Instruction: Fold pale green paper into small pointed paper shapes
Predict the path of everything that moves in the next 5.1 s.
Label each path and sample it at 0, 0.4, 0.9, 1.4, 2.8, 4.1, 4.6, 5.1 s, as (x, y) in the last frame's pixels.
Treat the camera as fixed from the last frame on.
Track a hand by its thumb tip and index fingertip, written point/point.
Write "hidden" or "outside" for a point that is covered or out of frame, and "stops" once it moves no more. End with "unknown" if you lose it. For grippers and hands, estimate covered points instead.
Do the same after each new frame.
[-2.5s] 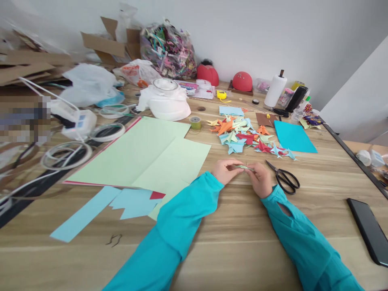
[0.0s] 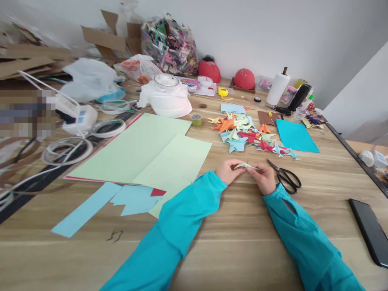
small pale green folded paper star: (245, 166) (244, 166) (246, 162) (248, 166) (250, 166) (246, 175) stops
left hand: (247, 169)/(248, 166) (248, 172)/(249, 167) (248, 170)/(248, 161) (249, 168)/(246, 159) (252, 174)/(249, 168) (252, 179)/(247, 175) (251, 175)/(246, 172) (250, 177)/(245, 172)
right hand: (248, 168)/(246, 169) (247, 167)/(246, 172) (251, 164)/(250, 169) (245, 171)/(246, 171) (248, 168)/(249, 175) (252, 175)/(254, 184) (261, 173)/(260, 169) (259, 175)/(256, 171)

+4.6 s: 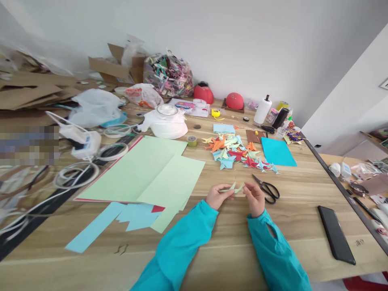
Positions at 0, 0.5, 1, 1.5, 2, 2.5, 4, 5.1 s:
right hand: (245, 188)/(245, 184) (243, 190)/(241, 187) (244, 191)/(239, 189) (243, 192)/(239, 191) (241, 194)/(238, 193) (243, 189)/(241, 188) (237, 194)/(237, 197) (244, 187)/(238, 190)

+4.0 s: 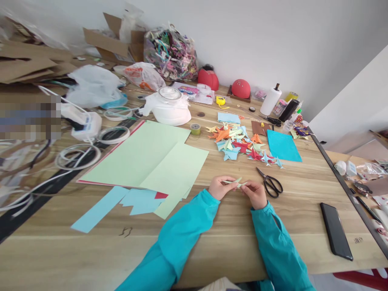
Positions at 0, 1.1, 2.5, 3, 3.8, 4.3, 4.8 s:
right hand: (241, 186)/(241, 189) (249, 180)/(242, 183) (245, 185)/(244, 184) stops

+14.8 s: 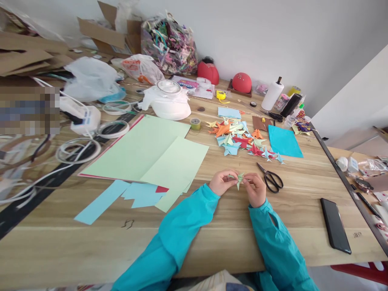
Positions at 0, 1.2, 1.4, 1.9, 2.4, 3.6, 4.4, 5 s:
left hand: (241, 182)/(238, 180) (239, 179)/(236, 175) (239, 176)/(233, 170) (239, 177)/(239, 171) (239, 176)/(239, 175) (237, 175)/(234, 188) (239, 190)/(240, 184) (238, 185)/(237, 174)
right hand: (245, 180)/(242, 180) (244, 178)/(245, 183) (243, 179)/(243, 186) (242, 180)/(239, 179) (242, 180)/(239, 179) (238, 184)/(238, 188) (242, 185)/(238, 187) (237, 187)/(238, 182)

